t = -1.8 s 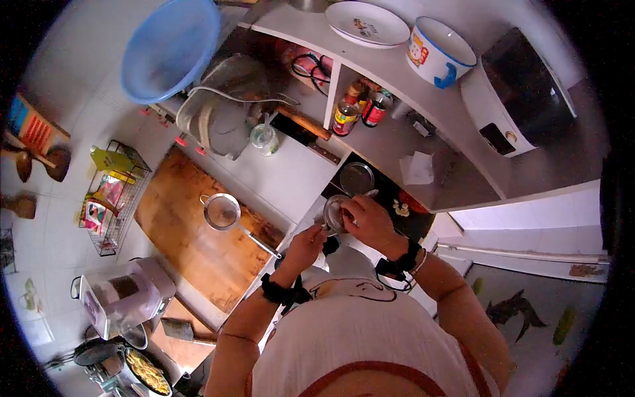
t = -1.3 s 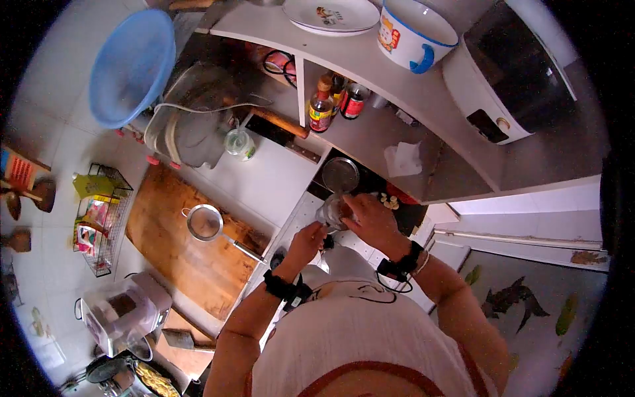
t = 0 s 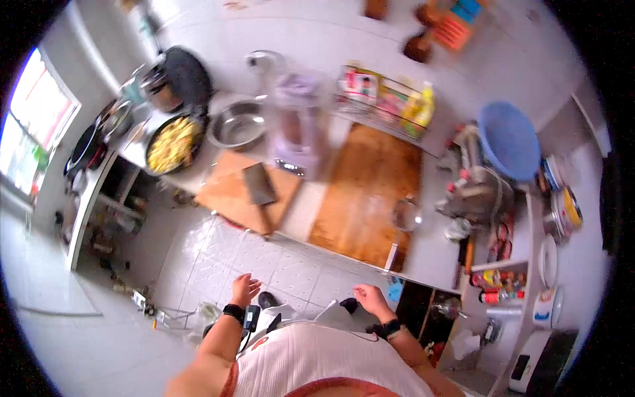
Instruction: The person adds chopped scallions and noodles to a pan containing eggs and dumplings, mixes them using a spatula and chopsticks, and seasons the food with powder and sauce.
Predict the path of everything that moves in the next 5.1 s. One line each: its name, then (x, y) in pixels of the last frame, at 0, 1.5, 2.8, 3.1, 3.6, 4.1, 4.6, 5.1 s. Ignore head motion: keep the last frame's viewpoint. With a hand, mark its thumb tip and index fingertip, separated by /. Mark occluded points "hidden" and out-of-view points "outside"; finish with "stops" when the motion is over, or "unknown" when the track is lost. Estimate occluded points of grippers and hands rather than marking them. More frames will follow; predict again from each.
wooden spatula: hidden (175, 145) (167, 137) (186, 141) (169, 132) (176, 150) (180, 142) (170, 141)
pair of wooden chopsticks: hidden (136, 126) (145, 141) (150, 140) (148, 140) (154, 147) (142, 145) (147, 142)
noodles with egg and scallions: (173, 145) (173, 145) (160, 142) (167, 147) (159, 142) (170, 148) (162, 143) (163, 142)
left hand: (251, 276)/(253, 275) (129, 141)/(128, 137) (136, 146)/(141, 142) (143, 144)/(147, 141) (136, 145)/(141, 141) (146, 152)/(150, 149) (132, 150)/(136, 147) (137, 148)/(141, 145)
right hand: (354, 293)/(354, 289) (179, 149)/(181, 148) (170, 136)/(172, 136) (191, 142)/(191, 144) (172, 133)/(176, 132) (179, 149)/(179, 152) (183, 142)/(186, 143) (173, 140)/(173, 143)

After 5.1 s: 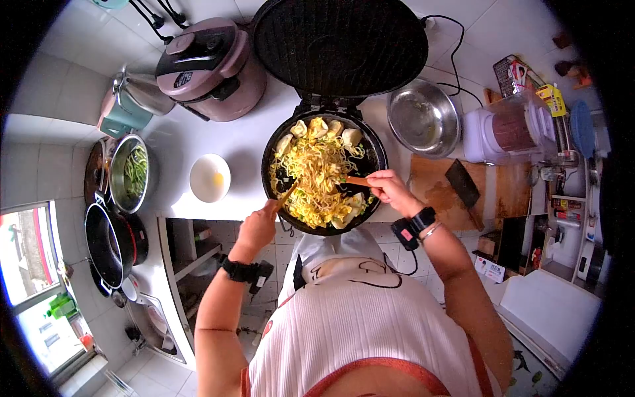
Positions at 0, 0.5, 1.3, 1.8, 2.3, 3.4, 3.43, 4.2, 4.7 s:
wooden spatula: (357, 181) (369, 196) (382, 203) (372, 182) (351, 213) (324, 206) (319, 209) (349, 186) (357, 162)
pair of wooden chopsticks: (287, 195) (290, 214) (289, 226) (287, 209) (296, 218) (266, 214) (266, 215) (267, 207) (286, 183)
pale dumpling: (341, 219) (341, 219) (341, 218) (345, 201) (343, 200) (347, 187) stops
left hand: (273, 215)/(273, 204) (276, 234)/(278, 223) (274, 243)/(277, 233) (276, 227)/(278, 215) (284, 235)/(287, 226) (257, 237)/(257, 226) (257, 237)/(256, 226) (260, 223)/(260, 214) (279, 196)/(279, 189)
right hand: (371, 179)/(367, 182) (382, 196)/(379, 199) (399, 202)/(399, 202) (395, 185)/(393, 190) (362, 209)/(359, 214) (338, 203)/(341, 203) (334, 207)/(340, 208) (372, 186)/(373, 186) (367, 165)/(364, 165)

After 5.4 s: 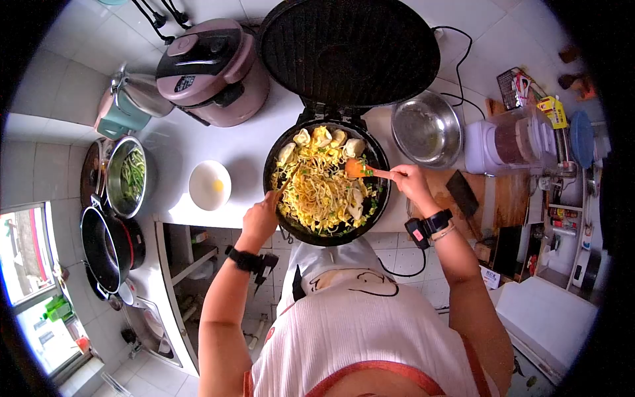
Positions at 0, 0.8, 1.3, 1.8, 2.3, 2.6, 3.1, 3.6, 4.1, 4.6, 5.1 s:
wooden spatula: (369, 172) (349, 171) (351, 175) (347, 174) (338, 183) (338, 177) (306, 173) (310, 181) (294, 179) (294, 193) (291, 183)
pair of wooden chopsticks: (286, 184) (277, 205) (286, 190) (295, 194) (274, 206) (273, 204) (269, 202) (271, 204) (264, 205) (271, 217) (265, 218)
noodles with egg and scallions: (319, 192) (318, 194) (318, 194) (320, 194) (310, 196) (310, 195) (302, 199) (302, 202) (300, 204) stops
left hand: (270, 209)/(271, 198) (267, 227)/(269, 214) (274, 214)/(276, 200) (278, 221)/(280, 206) (267, 229)/(267, 217) (267, 223)/(267, 213) (261, 223)/(261, 213) (259, 229)/(260, 215) (256, 232)/(256, 222) (260, 243)/(259, 232) (258, 243)/(257, 230)
right hand: (391, 174)/(390, 171) (378, 185)/(372, 177) (380, 192)/(369, 180) (374, 197)/(365, 183) (353, 203)/(354, 195) (356, 198)/(356, 191) (328, 192)/(327, 186) (333, 194)/(326, 183) (320, 195)/(314, 186) (314, 208)/(308, 196) (315, 194)/(309, 185)

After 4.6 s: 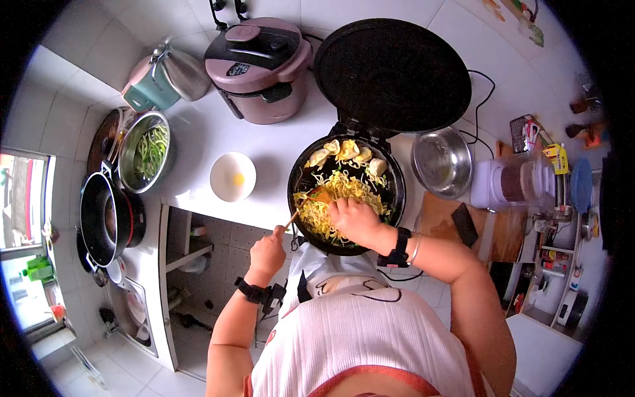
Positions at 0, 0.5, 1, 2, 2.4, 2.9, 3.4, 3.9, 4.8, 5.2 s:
wooden spatula: (322, 198) (322, 187) (325, 189) (364, 176) (380, 182) (395, 190) (395, 206) (372, 199) (370, 200) (398, 198)
pair of wooden chopsticks: (293, 218) (287, 218) (288, 206) (315, 195) (321, 197) (298, 201) (307, 203) (311, 208) (316, 210) (293, 219)
noodles with egg and scallions: (325, 208) (323, 210) (328, 211) (345, 205) (349, 206) (350, 206) (344, 208) (345, 207) (341, 200) (344, 200)
left hand: (277, 241)/(278, 231) (275, 241)/(277, 228) (278, 229)/(276, 218) (304, 215)/(304, 203) (303, 218)/(305, 206) (286, 223)/(287, 213) (293, 223)/(296, 212) (297, 226)/(299, 215) (308, 225)/(309, 216) (280, 239)/(283, 229)
right hand: (339, 214)/(336, 203) (343, 202)/(338, 192) (348, 203)/(343, 193) (382, 202)/(379, 191) (396, 210)/(394, 197) (408, 221)/(406, 207) (411, 208)/(406, 209) (388, 206)/(382, 200) (382, 203)/(375, 202) (421, 209)/(419, 203)

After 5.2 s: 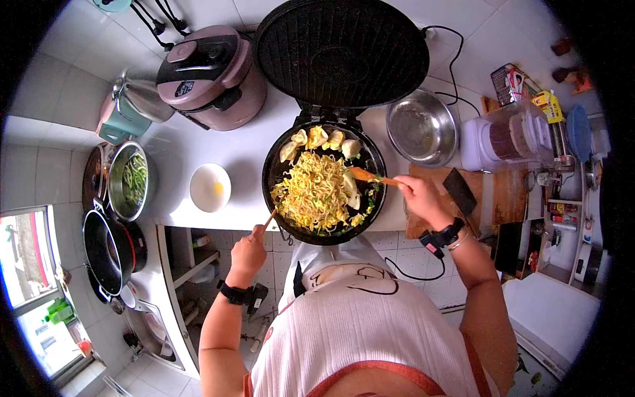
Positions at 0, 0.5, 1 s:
wooden spatula: (372, 178) (367, 199) (356, 187)
pair of wooden chopsticks: (270, 218) (287, 217) (295, 214)
pale dumpling: (352, 196) (346, 198) (338, 182)
left hand: (261, 240)/(262, 229) (279, 236)/(279, 227) (286, 233)/(287, 223)
right hand: (399, 185)/(396, 179) (379, 198)/(374, 199) (367, 189)/(361, 186)

